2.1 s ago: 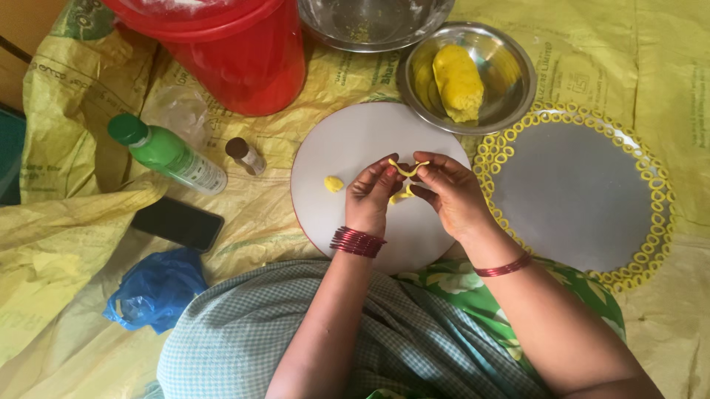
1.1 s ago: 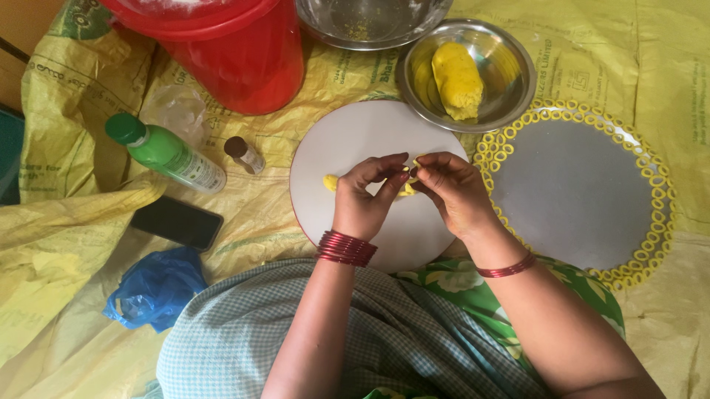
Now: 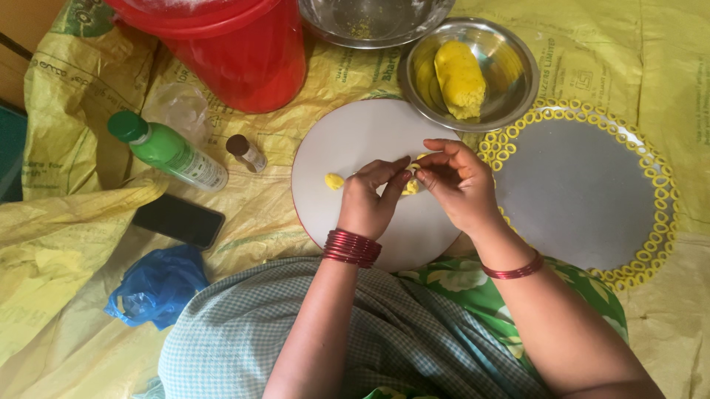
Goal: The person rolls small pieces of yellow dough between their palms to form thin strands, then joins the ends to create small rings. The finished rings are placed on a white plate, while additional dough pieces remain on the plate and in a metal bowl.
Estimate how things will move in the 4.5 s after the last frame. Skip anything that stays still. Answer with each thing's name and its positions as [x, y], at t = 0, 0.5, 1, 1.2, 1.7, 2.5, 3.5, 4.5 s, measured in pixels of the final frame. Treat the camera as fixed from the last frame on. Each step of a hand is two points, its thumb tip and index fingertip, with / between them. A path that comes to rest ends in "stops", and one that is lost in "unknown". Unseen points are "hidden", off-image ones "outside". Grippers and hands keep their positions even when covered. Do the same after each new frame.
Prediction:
yellow dough ring: [413, 167] [408, 173] [411, 179] [436, 169] [454, 198] [449, 193] stops
small yellow dough piece: [403, 194] [403, 194] [403, 194] [403, 194] [403, 194] [377, 183] hidden hidden
left hand: [407, 175]/[407, 160] [401, 174]/[404, 172] [392, 165]/[405, 178] [375, 160]/[393, 166] [362, 174]/[368, 169] [329, 166]/[373, 149] [357, 171]/[405, 143] [344, 179]/[390, 150]
right hand: [422, 173]/[426, 146] [418, 177]/[422, 147] [420, 179]/[426, 143] [439, 169]/[444, 134] [460, 189]/[457, 170] [386, 195]/[388, 185] [379, 184]/[381, 143] [379, 189]/[378, 148]

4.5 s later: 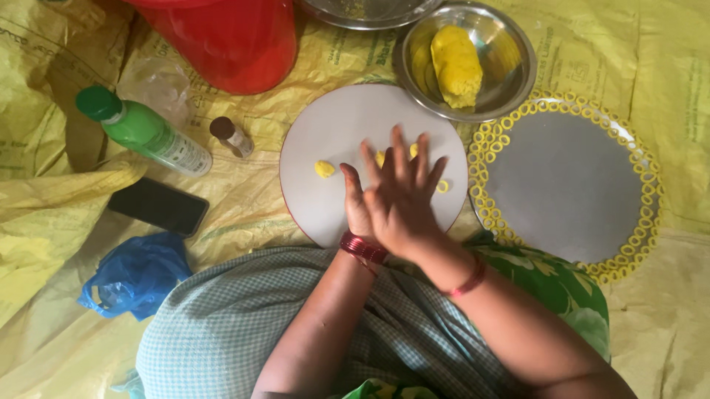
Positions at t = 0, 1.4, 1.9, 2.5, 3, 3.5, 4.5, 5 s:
small yellow dough piece: hidden [368, 212] [369, 209] [368, 212] [409, 218] [404, 216] [396, 206] [400, 211]
left hand: [338, 167]/[386, 138] [318, 172]/[390, 136] [323, 168]/[395, 136] [325, 171]/[398, 138] [366, 164]/[448, 157] [350, 161]/[435, 157] [329, 169]/[407, 140] [336, 171]/[416, 145]
right hand: [374, 179]/[374, 136] [370, 183]/[377, 135] [376, 174]/[381, 131] [370, 183]/[376, 134] [423, 149]/[437, 97] [400, 152]/[412, 101] [408, 145]/[427, 91] [414, 146]/[429, 97]

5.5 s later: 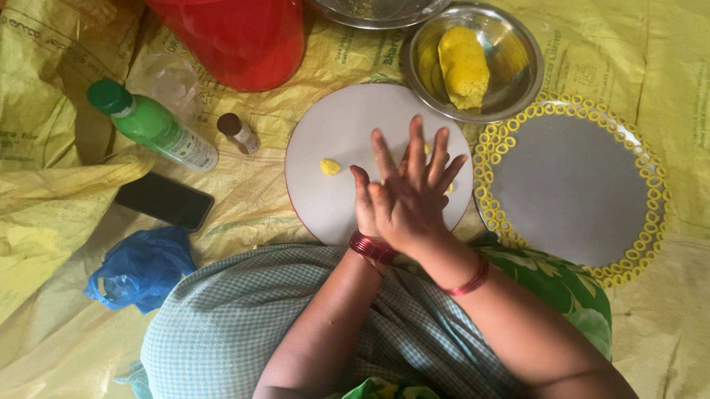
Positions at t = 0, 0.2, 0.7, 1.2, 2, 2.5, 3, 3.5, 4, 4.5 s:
small yellow dough piece: [398, 204] [395, 202] [407, 211] [373, 208] [376, 178] [398, 162] [417, 173] [407, 178] [391, 174] [391, 162]
tiny yellow dough sliver: hidden hidden hidden hidden hidden hidden hidden [406, 193] [402, 204] [399, 215]
left hand: [347, 171]/[412, 142] [349, 170]/[425, 156] [343, 169]/[421, 147] [338, 166]/[404, 136] [339, 150]/[380, 136] [401, 168]/[397, 148] [405, 169]/[413, 167] [407, 175]/[409, 173] [377, 153]/[385, 153] [371, 151]/[380, 146]
right hand: [375, 184]/[378, 136] [400, 157]/[410, 109] [425, 138]/[442, 89] [374, 185]/[378, 141] [398, 185]/[401, 177] [422, 163]/[415, 162] [421, 167]/[419, 159] [417, 172]/[410, 162] [410, 204]/[408, 196] [400, 181]/[395, 172]

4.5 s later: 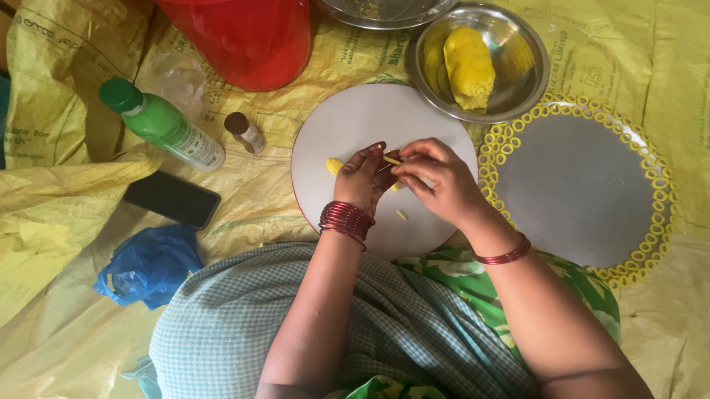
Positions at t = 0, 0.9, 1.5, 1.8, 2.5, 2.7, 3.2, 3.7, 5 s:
small yellow dough piece: [394, 162] [414, 163] [408, 163] [415, 159] [411, 161] [415, 158] [454, 163] [459, 171] [459, 171]
small yellow dough lump: [396, 186] [396, 186] [396, 186] [396, 186] [396, 186] [396, 186] [396, 186] [396, 186] [396, 163]
left hand: [374, 151]/[383, 146] [406, 164]/[409, 146] [404, 164]/[399, 156] [401, 162]/[404, 149] [396, 156]/[405, 159] [391, 154]/[404, 153] [352, 146]/[355, 137] [337, 147]/[343, 139] [381, 159]/[377, 157]
right hand: [402, 181]/[397, 171] [426, 157]/[420, 154] [419, 172]/[417, 139] [425, 159]/[431, 125] [423, 159]/[429, 124] [427, 158]/[434, 122] [457, 161]/[468, 138] [471, 161]/[482, 147] [398, 169]/[398, 158]

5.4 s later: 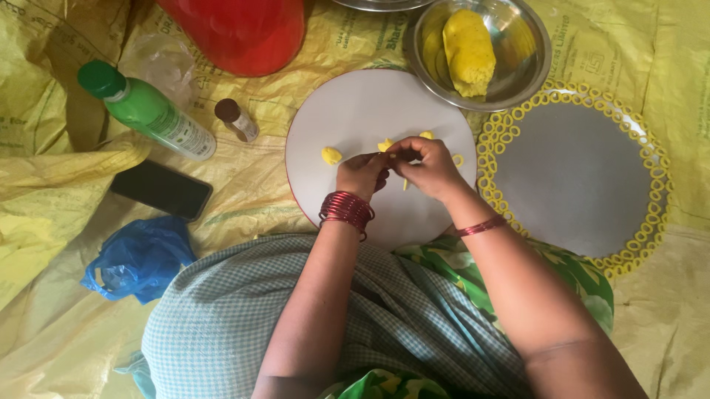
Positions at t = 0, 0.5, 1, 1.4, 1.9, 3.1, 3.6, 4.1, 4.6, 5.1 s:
small yellow dough lump: [389, 157] [397, 160] [378, 179] hidden hidden [402, 190] [405, 192] [406, 192] [407, 192] [392, 189]
left hand: [382, 155]/[386, 158] [372, 159]/[372, 149] [323, 136]/[391, 117] [351, 174]/[354, 123] [354, 149]/[415, 127] [363, 147]/[427, 139] [363, 148]/[433, 141] [348, 156]/[391, 124] [340, 144]/[426, 122] [332, 157]/[402, 128]
right hand: [394, 164]/[389, 154] [405, 158]/[400, 153] [386, 161]/[389, 156] [381, 177]/[371, 129] [390, 140]/[410, 92] [404, 139]/[424, 100] [406, 138]/[426, 95] [384, 167]/[391, 123] [446, 121]/[467, 71] [409, 137]/[428, 89]

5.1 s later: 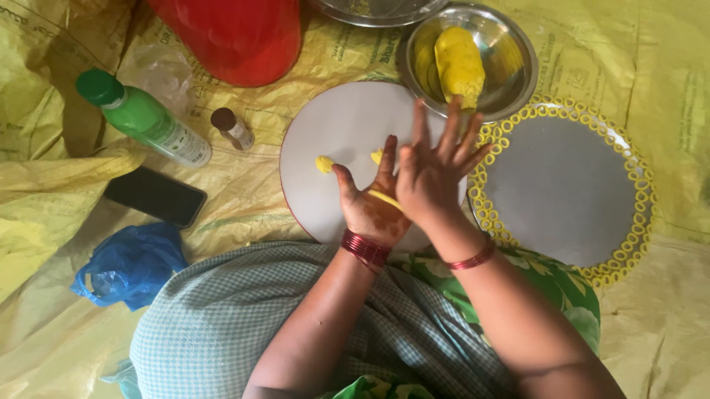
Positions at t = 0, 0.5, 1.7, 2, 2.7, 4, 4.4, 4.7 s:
small yellow dough lump: [387, 199] [404, 203] [401, 209] [400, 210] [365, 212] [404, 214] [370, 210] [386, 209]
left hand: [329, 168]/[397, 140] [337, 161]/[417, 141] [356, 167]/[395, 135] [337, 166]/[415, 147] [317, 167]/[392, 133] [345, 166]/[426, 150] [338, 168]/[402, 146] [336, 166]/[426, 152]
right hand: [404, 150]/[421, 104] [420, 148]/[437, 104] [390, 169]/[397, 126] [433, 132]/[453, 91] [376, 183]/[384, 141] [423, 138]/[450, 87] [368, 185]/[380, 129] [387, 152]/[410, 97]

